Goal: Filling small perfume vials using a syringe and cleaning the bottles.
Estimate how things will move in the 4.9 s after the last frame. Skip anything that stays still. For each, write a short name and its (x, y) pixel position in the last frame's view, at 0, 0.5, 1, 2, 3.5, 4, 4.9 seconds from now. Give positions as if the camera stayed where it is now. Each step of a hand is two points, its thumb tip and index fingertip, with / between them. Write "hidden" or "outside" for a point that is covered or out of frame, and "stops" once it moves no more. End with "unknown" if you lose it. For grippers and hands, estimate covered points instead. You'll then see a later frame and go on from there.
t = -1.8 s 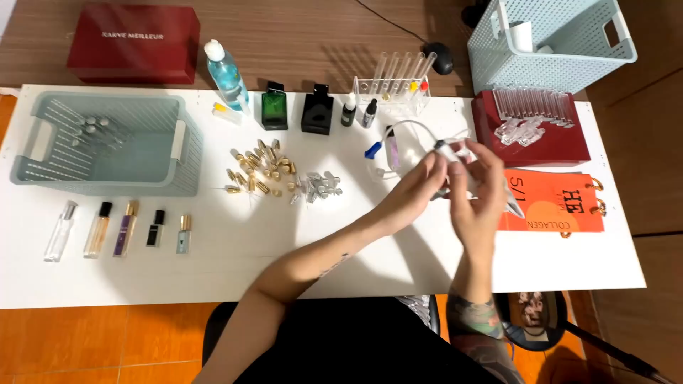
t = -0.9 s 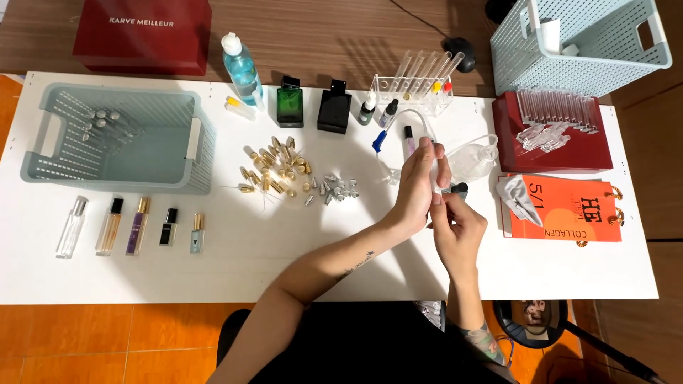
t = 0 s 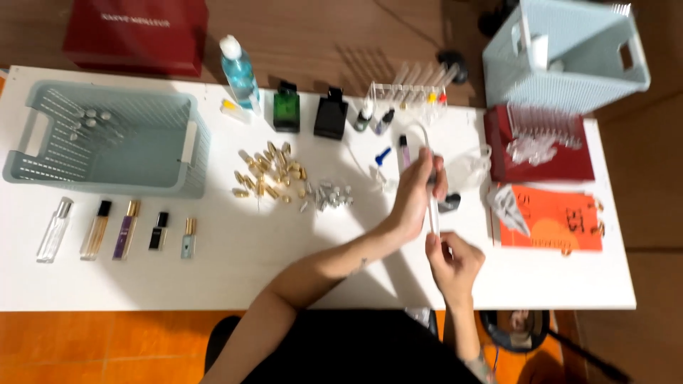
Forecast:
plastic syringe: (433, 201) (430, 203) (450, 191) (537, 185) (503, 187) stops
clear tube with blue connector: (410, 125) (405, 124) (412, 138) (430, 211) (414, 217) stops
left hand: (423, 152)/(439, 171) (417, 147)/(432, 166) (419, 150)/(447, 160) (443, 194)/(441, 189) (439, 201)/(434, 193) stops
right hand: (432, 233)/(434, 241) (430, 241)/(437, 250) (439, 233)/(487, 205) (548, 191)/(529, 175) (570, 181)/(518, 206) (576, 179)/(512, 207) (580, 185)/(514, 210)

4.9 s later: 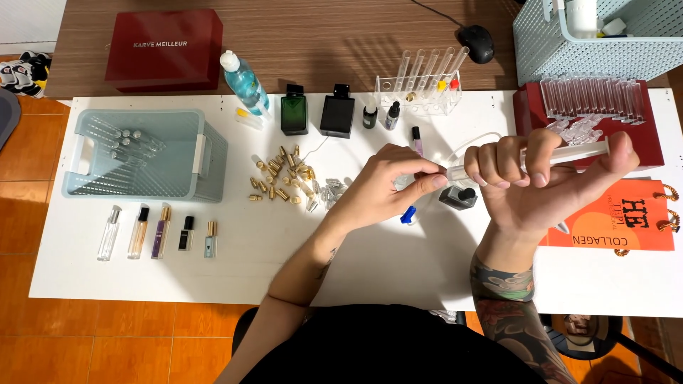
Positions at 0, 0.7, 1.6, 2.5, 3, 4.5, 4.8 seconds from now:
plastic syringe: (526, 161) (526, 160) (538, 161) (573, 165) (486, 165) (432, 182) (431, 182)
clear tube with blue connector: (411, 203) (410, 203) (412, 217) (389, 220) (356, 153) (367, 110) (361, 110)
left hand: (444, 185)/(440, 177) (444, 185)/(441, 177) (453, 191)/(452, 185) (429, 179)/(435, 185) (340, 113)/(353, 117) (381, 147)/(383, 138) (387, 151)/(392, 139)
right hand: (634, 155)/(538, 190) (633, 153)/(536, 189) (641, 157)/(550, 185) outside/(588, 177) (450, 179)/(456, 163) (405, 183)/(403, 157) (400, 182)/(402, 163)

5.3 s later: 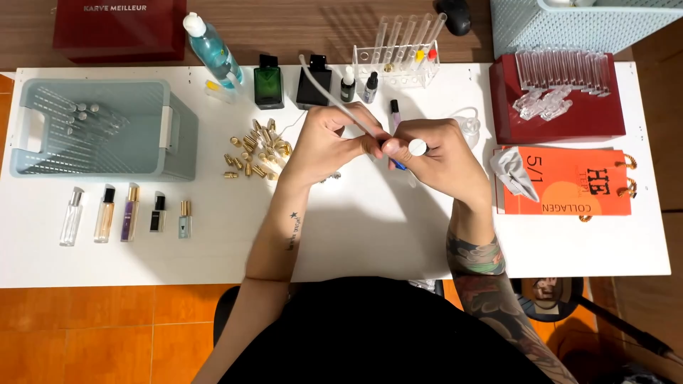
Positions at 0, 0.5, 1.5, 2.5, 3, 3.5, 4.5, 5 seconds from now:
plastic syringe: (417, 148) (569, 100) (571, 71) (560, 66) (529, 79) (523, 85) stops
clear tube with blue connector: (341, 107) (381, 166) (382, 185) stops
clear glass perfume vial: (371, 153) (371, 153) (371, 153) (370, 142) (402, 110) (390, 115) stops
left hand: (381, 141)/(384, 136) (366, 163)/(374, 159) (355, 152)/(351, 140) (373, 152)/(368, 138) (397, 127)/(387, 112) (385, 136)/(379, 111) stops
right hand: (384, 147)/(389, 152) (577, 95)/(562, 81) (613, 59)/(607, 36) (614, 61)/(560, 73) (597, 55)/(535, 106) (579, 61)/(530, 113) (554, 62)/(536, 94) (546, 61)/(529, 62)

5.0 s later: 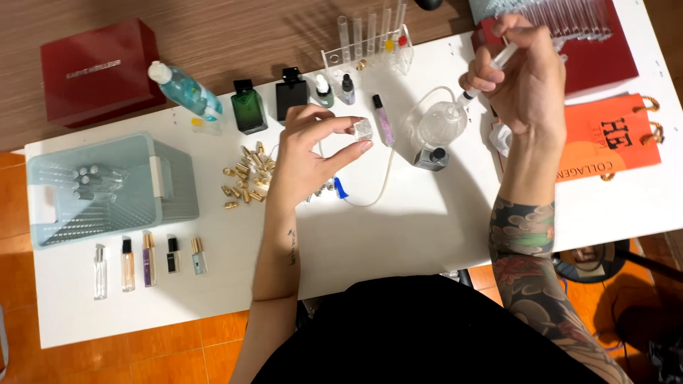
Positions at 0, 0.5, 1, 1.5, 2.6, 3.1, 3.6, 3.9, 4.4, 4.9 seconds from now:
plastic syringe: (495, 64) (499, 62) (462, 89) (434, 97) (414, 106) (412, 110) (415, 94) (376, 156) (368, 157) (360, 158)
clear glass perfume vial: (362, 129) (359, 133) (369, 138) (375, 142) (376, 145) (376, 145) (348, 129) (332, 124) (316, 122) (306, 114)
left hand: (366, 146)/(357, 121) (366, 149)/(354, 128) (372, 153)/(361, 131) (381, 159)/(372, 135) (383, 161)/(372, 136) (381, 162)/(372, 136) (355, 146)/(342, 123) (339, 142)/(321, 118) (322, 137)/(306, 117) (313, 127)/(293, 108)
right hand: (518, 34)/(500, 38) (524, 56)/(529, 31) (477, 76)/(518, 49) (451, 79)/(489, 55) (431, 82)/(462, 69) (434, 84)/(460, 79) (436, 69)/(464, 45) (355, 124)/(354, 103) (369, 155)/(362, 138) (349, 167)/(345, 157)

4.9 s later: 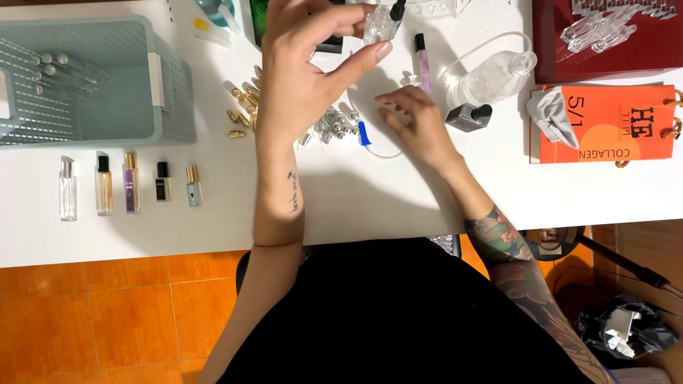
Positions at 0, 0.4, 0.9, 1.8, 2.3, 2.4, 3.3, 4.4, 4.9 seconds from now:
clear glass perfume vial: (379, 27) (384, 29) (387, 37) (423, 67) (421, 64) (422, 62) (422, 67) stops
silver spray pump cap: hidden hidden hidden (464, 22) (440, 48) (447, 46) (438, 51) (443, 59) (445, 57)
left hand: (383, 46)/(363, 16) (384, 54)/(367, 12) (386, 61)/(372, 25) (424, 87)/(420, 58) (422, 83)/(417, 52) (424, 85)/(414, 59) (427, 90)/(422, 53) (426, 96)/(416, 63) (428, 92)/(418, 58)
right hand: (382, 113)/(379, 100) (328, 112)/(326, 83) (342, 85)/(327, 74) (477, 19)/outside (428, 59)/(453, 32) (441, 67)/(460, 27) (440, 63)/(464, 17) (428, 79)/(432, 52) (428, 76)/(435, 53)

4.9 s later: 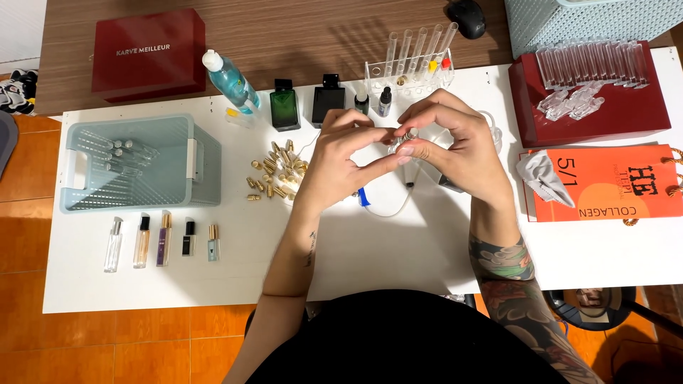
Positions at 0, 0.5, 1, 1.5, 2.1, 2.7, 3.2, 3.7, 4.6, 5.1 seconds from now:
clear glass perfume vial: (397, 143) (397, 143) (397, 142) (399, 138) (398, 153) (441, 177) (474, 141) (475, 145) hidden hidden
silver spray pump cap: (411, 134) (410, 134) (408, 133) (409, 124) (401, 145) (464, 169) (481, 134) (479, 139) hidden hidden
left hand: (403, 160)/(392, 135) (402, 161)/(393, 134) (401, 160)/(390, 132) (401, 156)/(391, 133) (299, 110)/(305, 151) (267, 112)/(286, 155) (260, 111)/(282, 156) (290, 71)/(308, 124) (215, 40)/(269, 91) (428, 51)/(392, 85)
right hand: (399, 149)/(403, 131) (399, 149)/(403, 132) (403, 151)/(400, 129) (405, 136)/(404, 121) (405, 152)/(393, 155) (462, 176)/(448, 181) (495, 117)/(467, 101) (486, 132)/(495, 114) (433, 165)/(448, 152) (465, 152)/(482, 139)

